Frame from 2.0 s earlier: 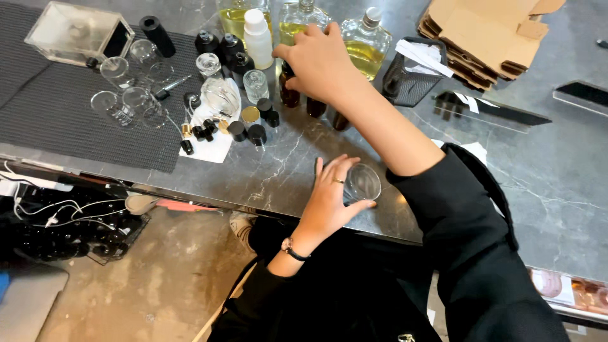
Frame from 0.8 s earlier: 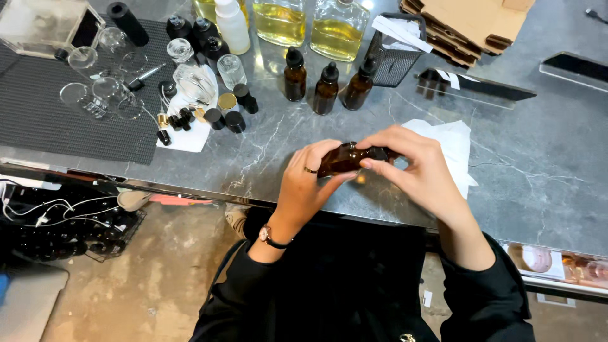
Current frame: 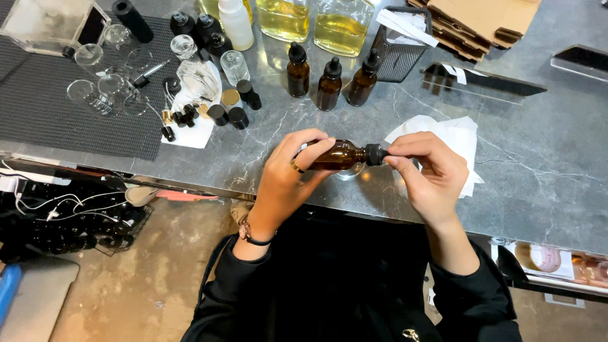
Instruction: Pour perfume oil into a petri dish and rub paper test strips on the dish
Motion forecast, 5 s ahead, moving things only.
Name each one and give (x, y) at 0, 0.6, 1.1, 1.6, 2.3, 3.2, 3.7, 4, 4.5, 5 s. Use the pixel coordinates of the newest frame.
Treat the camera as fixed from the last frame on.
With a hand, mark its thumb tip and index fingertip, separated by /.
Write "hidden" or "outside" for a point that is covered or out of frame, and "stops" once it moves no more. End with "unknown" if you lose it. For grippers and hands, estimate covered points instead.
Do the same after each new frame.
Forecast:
amber glass bottle: (331, 156) (328, 157) (309, 160) (301, 160) (309, 162) (275, 84) (272, 76) stops
black-capped glass dropper: (376, 154) (395, 146) (408, 146) (405, 147) (402, 138) (274, 63) (270, 54) stops
white paper test strip: hidden hidden hidden hidden hidden (392, 18) (404, 5) (421, 18) (386, 144) (376, 168)
left hand: (337, 167)/(335, 140) (334, 169)/(329, 143) (318, 169)/(307, 146) (318, 162)/(296, 145) (323, 165)/(305, 147) (286, 93)/(268, 72) (281, 81)/(258, 54) (285, 98)/(243, 60) (358, 186)/(333, 137) (363, 197)/(347, 144)
right hand: (386, 153)/(391, 146) (410, 142)/(415, 138) (424, 145)/(429, 140) (419, 146)/(423, 143) (421, 134)/(426, 131) (403, 22)/(406, 22) (414, 15)/(415, 17) (438, 27)/(435, 32) (395, 145)/(391, 139) (391, 178)/(380, 168)

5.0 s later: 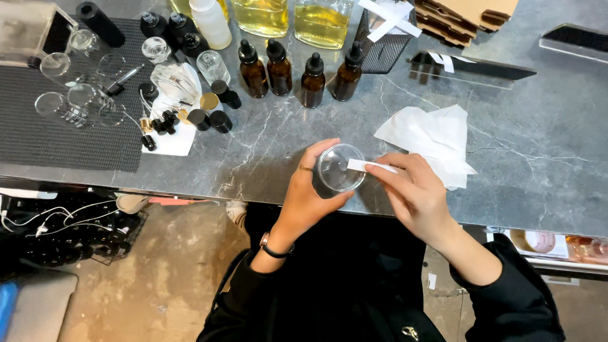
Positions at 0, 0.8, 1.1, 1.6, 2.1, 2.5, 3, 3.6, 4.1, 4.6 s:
clear petri dish: (341, 168) (340, 176) (343, 177) (341, 180) (343, 181) (346, 179) (343, 181) (340, 182) (334, 185) (336, 193)
white paper test strip: (366, 166) (360, 184) (354, 186) (361, 189) (353, 192) (358, 176) (360, 176) (345, 199) (346, 201) (344, 195)
left hand: (353, 196)/(334, 143) (356, 202)/(334, 149) (358, 204)/(336, 152) (356, 205)/(333, 153) (357, 207)/(336, 154) (358, 205)/(338, 152) (359, 210)/(338, 154) (358, 209)/(325, 155) (356, 214)/(320, 165) (354, 223)/(319, 170)
right hand: (381, 175)/(369, 167) (373, 194)/(360, 185) (368, 195)/(355, 187) (370, 200)/(358, 191) (371, 207)/(358, 197) (379, 181)/(363, 173) (379, 187)/(363, 177) (363, 208)/(344, 197) (358, 209)/(342, 196) (355, 207)/(337, 196)

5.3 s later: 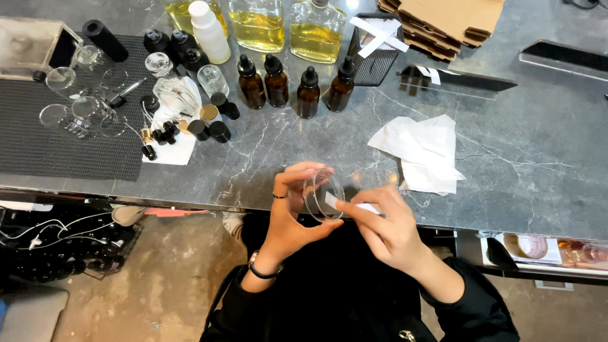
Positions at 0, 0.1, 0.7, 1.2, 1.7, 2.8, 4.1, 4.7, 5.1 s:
clear petri dish: (324, 196) (334, 200) (340, 202) (339, 204) (332, 197) (328, 194) (328, 190) (339, 194) (324, 185)
white paper test strip: (347, 205) (345, 207) (348, 196) (350, 190) (345, 189) (334, 204) (340, 206) (347, 186) (344, 205)
left hand: (347, 226)/(313, 173) (352, 229)/(322, 178) (353, 235)/(328, 181) (354, 237)/(328, 182) (352, 229)/(322, 175) (350, 224)/(316, 173) (343, 222)/(315, 168) (352, 230)/(327, 174) (344, 217)/(313, 166)
right hand: (357, 212)/(341, 201) (356, 214)/(339, 204) (354, 207)/(341, 199) (355, 203)/(344, 192) (363, 206)/(352, 200) (350, 218)/(334, 199) (354, 211)/(337, 203) (356, 199)/(341, 189) (363, 212)/(343, 204)

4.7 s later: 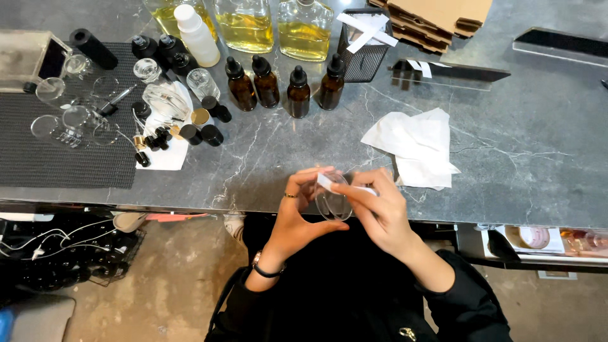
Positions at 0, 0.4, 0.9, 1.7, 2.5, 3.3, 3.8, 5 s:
clear petri dish: (333, 196) (318, 187) (317, 175) (313, 169) (314, 166) (315, 168) (315, 169) (318, 172)
white paper test strip: (340, 187) (338, 206) (411, 169) (479, 47) (471, 51) (454, 58) (441, 65) hidden
left hand: (348, 231)/(321, 176) (339, 218)/(306, 168) (339, 195)/(303, 151) (328, 188)/(303, 147) (327, 187)/(305, 146) (328, 187)/(305, 147) (329, 188)/(305, 148) (333, 192)/(309, 149)
right hand: (351, 200)/(334, 190) (358, 212)/(338, 206) (396, 175)/(393, 167) (470, 53)/(476, 45) (460, 56)/(463, 55) (450, 63)/(450, 64) (453, 61)/(451, 62) (452, 25)/(433, 22)

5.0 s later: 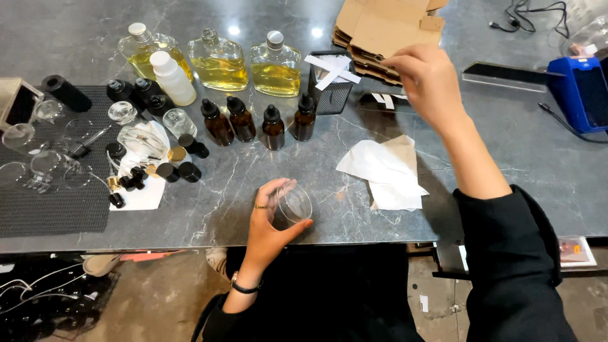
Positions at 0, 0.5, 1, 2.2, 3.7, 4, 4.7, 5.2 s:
clear petri dish: (295, 202) (285, 203) (284, 196) hidden (287, 199) (299, 192) (301, 185) (301, 185)
white paper tissue: (386, 171) (386, 171) (359, 189) (295, 202) (363, 191) (418, 163) (426, 168) (426, 168)
amber glass bottle: (303, 123) (303, 123) (303, 123) (303, 123) (303, 123) (303, 123) (301, 127) (314, 142)
black-capped glass dropper: (307, 103) (307, 103) (307, 103) (307, 103) (307, 103) (307, 103) (302, 109) (335, 126)
left hand: (310, 221)/(285, 181) (304, 219)/(275, 185) (301, 213)/(276, 174) (298, 209)/(300, 201) (312, 215)/(274, 182) (317, 206)/(290, 169) (318, 202)/(288, 168) (324, 198)/(280, 154)
right hand: (405, 64)/(388, 62) (358, 117)/(352, 109) (367, 199)/(353, 187) (294, 230)/(299, 199) (372, 195)/(365, 191) (413, 178)/(427, 151) (294, 119)/(290, 89) (321, 135)/(318, 122)

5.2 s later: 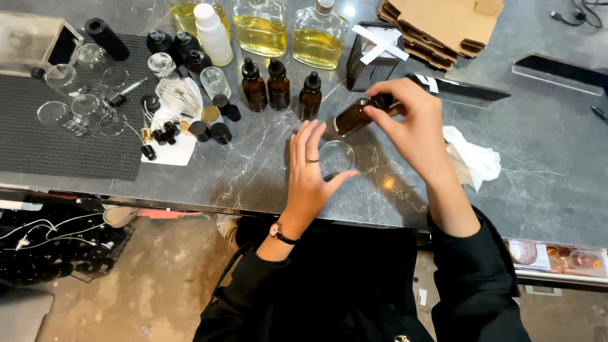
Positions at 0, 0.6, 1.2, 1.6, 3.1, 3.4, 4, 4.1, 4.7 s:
amber glass bottle: (353, 117) (336, 164) (334, 167) (329, 166) (294, 158) (294, 159) (300, 160) (301, 161) (303, 167)
black-capped glass dropper: (382, 101) (370, 148) (370, 161) (381, 149) (395, 148) (395, 148) (379, 142) (359, 147) (328, 157)
left hand: (358, 175)/(320, 123) (346, 175)/(338, 146) (335, 175)/(340, 154) (326, 175)/(329, 151) (308, 162)/(289, 140) (309, 163)/(289, 140) (309, 166)/(298, 146) (311, 168)/(303, 147) (314, 171)/(306, 151)
right hand: (368, 108)/(367, 93) (362, 162)/(361, 134) (376, 158)/(381, 150) (390, 149)/(396, 135) (405, 148)/(412, 142) (405, 148)/(412, 142) (391, 141)/(398, 133) (375, 144)/(384, 133) (309, 177)/(322, 117)

